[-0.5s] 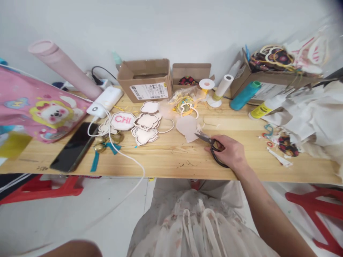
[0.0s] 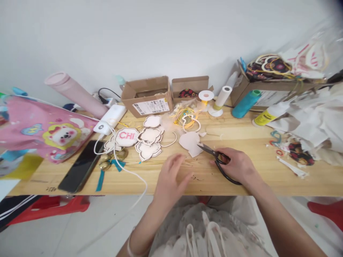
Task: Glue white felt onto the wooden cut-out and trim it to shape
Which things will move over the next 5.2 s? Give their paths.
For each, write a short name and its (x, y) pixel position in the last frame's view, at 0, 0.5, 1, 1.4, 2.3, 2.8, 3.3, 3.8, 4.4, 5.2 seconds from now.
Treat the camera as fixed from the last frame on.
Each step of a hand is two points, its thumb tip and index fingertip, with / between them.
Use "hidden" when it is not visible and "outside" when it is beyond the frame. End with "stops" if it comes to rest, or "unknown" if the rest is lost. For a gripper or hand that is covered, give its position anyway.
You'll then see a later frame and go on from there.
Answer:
black scissors: (217, 156) (232, 146) (208, 138) (242, 138) (224, 155) (223, 155) (225, 156) (226, 156) stops
wooden cut-out with white felt: (191, 143) (194, 142) (200, 141) (211, 133) (196, 124) (195, 126) (198, 127) stops
left hand: (189, 172)/(185, 156) (199, 152)/(192, 133) (199, 143)/(187, 123) (202, 130)/(201, 124) (197, 127)/(192, 119) (199, 130)/(193, 122) (200, 131)/(196, 123) (203, 132)/(198, 123) stops
right hand: (212, 159)/(214, 153) (224, 143)/(226, 144) (212, 141)/(208, 132) (227, 133)/(229, 130) (215, 158)/(217, 154) (215, 154)/(222, 160) (216, 155)/(222, 160) (219, 155)/(227, 162) (220, 155)/(228, 161) (219, 156)/(226, 159)

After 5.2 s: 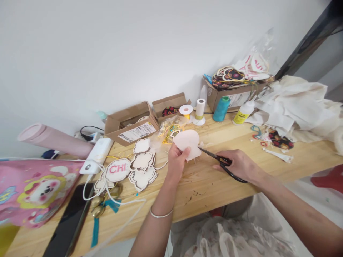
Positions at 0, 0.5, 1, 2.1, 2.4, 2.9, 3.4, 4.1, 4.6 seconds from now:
black scissors: (221, 161) (221, 161) (219, 159) (222, 147) (215, 146) (224, 143) (230, 174) (217, 142) (203, 141)
wooden cut-out with white felt: (188, 143) (187, 143) (187, 143) (202, 151) (198, 155) (194, 155) (192, 155) (196, 157) (193, 152)
left hand: (192, 146)/(186, 138) (192, 146)/(186, 138) (191, 146)/(186, 138) (193, 149)/(195, 144) (202, 152)/(200, 149) (196, 152)/(195, 146) (194, 151)/(193, 144) (198, 155)/(196, 144) (193, 148)/(193, 142)
right hand: (213, 165)/(221, 165) (213, 163)/(222, 166) (213, 160)/(222, 164) (208, 148)/(212, 143) (204, 149)/(208, 142) (216, 144)/(214, 144) (231, 176)/(221, 176) (203, 146)/(208, 141) (197, 142)/(197, 137)

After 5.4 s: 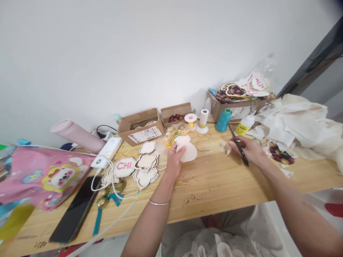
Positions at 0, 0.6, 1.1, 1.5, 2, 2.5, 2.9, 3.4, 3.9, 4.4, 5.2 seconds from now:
black scissors: (238, 145) (207, 152) (209, 156) (211, 154) stops
left hand: (187, 146)/(186, 140) (184, 148)/(181, 142) (185, 147)/(179, 144) (187, 148)/(182, 145) stops
right hand: (228, 145)/(230, 143) (201, 155)/(205, 154) (203, 159)/(210, 159) (205, 158)/(212, 159) (205, 157)/(211, 159) (206, 156)/(211, 158) stops

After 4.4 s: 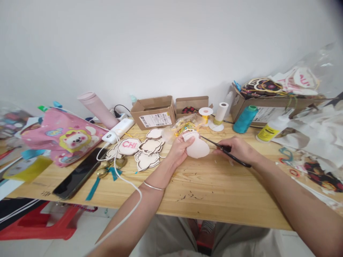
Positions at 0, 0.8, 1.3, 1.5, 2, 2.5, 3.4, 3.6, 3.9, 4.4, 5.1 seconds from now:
black scissors: (222, 149) (224, 150) (223, 151) (223, 151) (227, 142) (223, 150) (232, 138) (227, 147) (224, 149) (220, 147) (219, 147)
right hand: (214, 150)/(223, 154) (215, 152)/(222, 155) (214, 153)/(224, 158) (213, 153)/(223, 157) (218, 144)/(220, 147) (215, 153)/(221, 156) (219, 141)/(224, 145) (217, 151)/(217, 148) (216, 152)/(225, 154) (215, 150)/(220, 149) (215, 149)/(220, 149)

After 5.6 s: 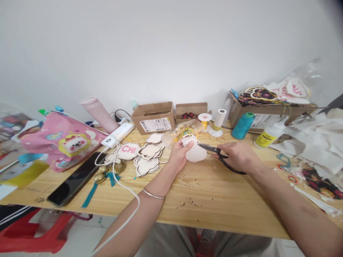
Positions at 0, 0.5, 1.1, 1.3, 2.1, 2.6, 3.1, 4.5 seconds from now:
black scissors: (218, 152) (230, 145) (223, 152) (222, 152) (214, 161) (227, 148) (222, 148) (223, 148)
wooden cut-out with white felt: (194, 150) (194, 150) (197, 150) (202, 152) (201, 149) (207, 151) (208, 154) (201, 143)
left hand: (195, 142)/(193, 138) (194, 141)/(192, 138) (197, 142)/(196, 138) (203, 146)/(201, 141) (209, 154)/(209, 142) (205, 154)/(216, 151) (209, 154)/(212, 152) (202, 145)/(202, 138)
right hand: (215, 153)/(220, 154) (218, 145)/(224, 149) (210, 153)/(211, 148) (209, 154)/(209, 148) (216, 158)/(207, 156) (215, 147)/(215, 141) (209, 152)/(212, 145) (210, 150)/(212, 144)

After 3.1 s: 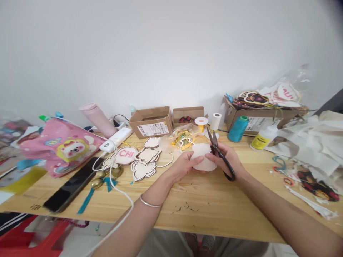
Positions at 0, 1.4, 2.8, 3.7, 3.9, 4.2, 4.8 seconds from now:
wooden cut-out with white felt: (203, 158) (197, 146) (196, 156) (196, 158) (197, 158) (196, 157) (188, 148)
left hand: (204, 157)/(208, 156) (198, 149)/(198, 141) (202, 158)/(200, 149) (202, 161)/(201, 153) (203, 161)/(201, 154) (202, 160)/(200, 153) (193, 148)/(191, 144)
right hand: (204, 156)/(207, 148) (205, 153)/(207, 147) (210, 157)/(212, 152) (211, 158)/(214, 156) (211, 157)/(215, 156) (211, 161)/(217, 159) (211, 162)/(212, 155)

